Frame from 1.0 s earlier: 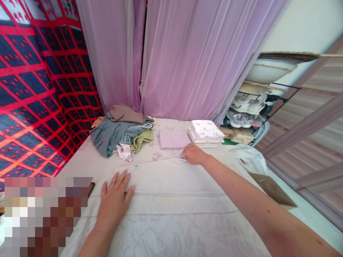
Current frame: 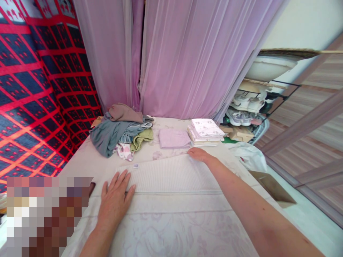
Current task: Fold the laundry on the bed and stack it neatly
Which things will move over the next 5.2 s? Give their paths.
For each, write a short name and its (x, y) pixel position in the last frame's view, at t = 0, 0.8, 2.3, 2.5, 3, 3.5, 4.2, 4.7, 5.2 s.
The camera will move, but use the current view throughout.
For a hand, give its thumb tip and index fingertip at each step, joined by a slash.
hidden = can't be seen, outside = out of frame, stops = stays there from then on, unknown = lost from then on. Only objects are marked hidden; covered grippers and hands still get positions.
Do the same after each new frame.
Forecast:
left hand: (131, 185)/(130, 174) (130, 185)/(129, 174) (132, 184)/(129, 173) (134, 185)/(130, 172) (141, 190)/(141, 187) (140, 188)/(142, 186) (140, 190)/(142, 187) (140, 190)/(142, 186) (139, 189)/(140, 189)
right hand: (189, 153)/(188, 156) (184, 165)/(185, 158) (209, 172)/(209, 163) (212, 178)/(210, 169) (208, 189)/(204, 188) (190, 172)/(186, 170) (174, 158)/(172, 159) (173, 157)/(172, 157) (175, 160)/(171, 154)

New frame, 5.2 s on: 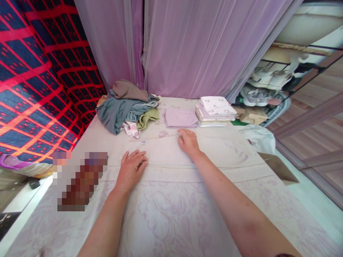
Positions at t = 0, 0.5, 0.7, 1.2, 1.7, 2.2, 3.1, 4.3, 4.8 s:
left hand: (146, 162)/(147, 162) (145, 163)/(146, 163) (145, 162)/(146, 162) (144, 161)/(145, 163) (140, 159)/(143, 155) (146, 161)/(149, 155) (144, 160)/(146, 154) (123, 163)/(130, 162) (152, 169)/(154, 156)
right hand: (180, 138)/(177, 133) (187, 163)/(184, 164) (188, 163)/(185, 165) (188, 164)/(186, 167) (190, 163)/(186, 163) (192, 161)/(189, 162) (191, 161)/(189, 162) (191, 160)/(188, 162) (218, 167)/(211, 164)

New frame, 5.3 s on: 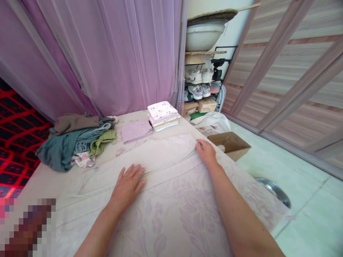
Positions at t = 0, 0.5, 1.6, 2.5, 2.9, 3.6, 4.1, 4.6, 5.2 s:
white ribbed pants: (140, 161) (146, 159) (147, 157) (146, 156) (147, 155) (147, 160) stops
left hand: (142, 181)/(143, 170) (174, 172)/(174, 159) (157, 145)/(159, 142) (161, 139)/(160, 140) (165, 155)/(164, 147) (140, 150)/(139, 145) (141, 151)/(142, 146) (141, 152)/(141, 145) (144, 153)/(144, 155)
right hand: (197, 145)/(195, 141) (194, 143)/(194, 140) (182, 144)/(179, 143) (182, 145)/(178, 146) (181, 145)/(178, 146) (166, 144)/(161, 142) (160, 144)/(157, 143) (158, 143)/(157, 143) (159, 147)/(153, 144)

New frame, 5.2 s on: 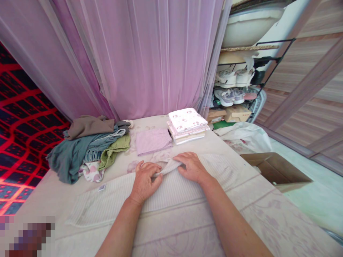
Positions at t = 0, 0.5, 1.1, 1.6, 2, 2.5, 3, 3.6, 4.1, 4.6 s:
left hand: (161, 175)/(160, 177) (165, 174)/(161, 184) (172, 186)/(171, 173) (170, 182)/(174, 178) (170, 181)/(172, 176) (160, 171)/(158, 169) (154, 169)/(154, 168) (165, 169)/(160, 170) (159, 164)/(159, 160) (151, 176)/(152, 169)
right hand: (180, 167)/(172, 161) (180, 171)/(172, 171) (181, 175)/(174, 175) (194, 171)/(187, 170) unknown

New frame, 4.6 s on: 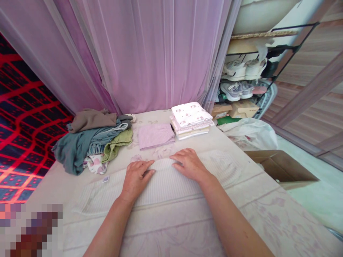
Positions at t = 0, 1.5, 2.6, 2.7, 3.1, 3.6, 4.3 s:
left hand: (153, 170)/(154, 162) (162, 183)/(165, 178) (151, 165)/(150, 165) (150, 166)/(151, 163) (160, 162)/(157, 163) (166, 166)/(166, 165) (164, 163)/(165, 162)
right hand: (173, 164)/(169, 159) (178, 173)/(174, 176) (174, 159)/(173, 161) (175, 159)/(174, 161) (179, 160)/(180, 161) (199, 157)/(196, 156) (199, 155)/(197, 154)

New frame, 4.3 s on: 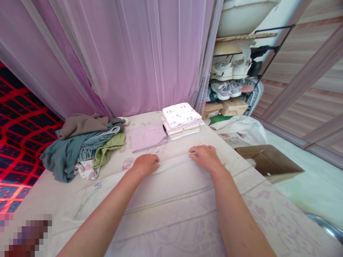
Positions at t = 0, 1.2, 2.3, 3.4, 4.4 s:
left hand: (157, 164)/(158, 164) (157, 163)/(156, 161) (158, 168)/(157, 163) (156, 173)/(162, 169) (166, 178)/(170, 166)
right hand: (190, 154)/(189, 154) (176, 158)/(173, 158) (170, 165)/(168, 161) (172, 168)/(168, 165) (176, 170)/(170, 170)

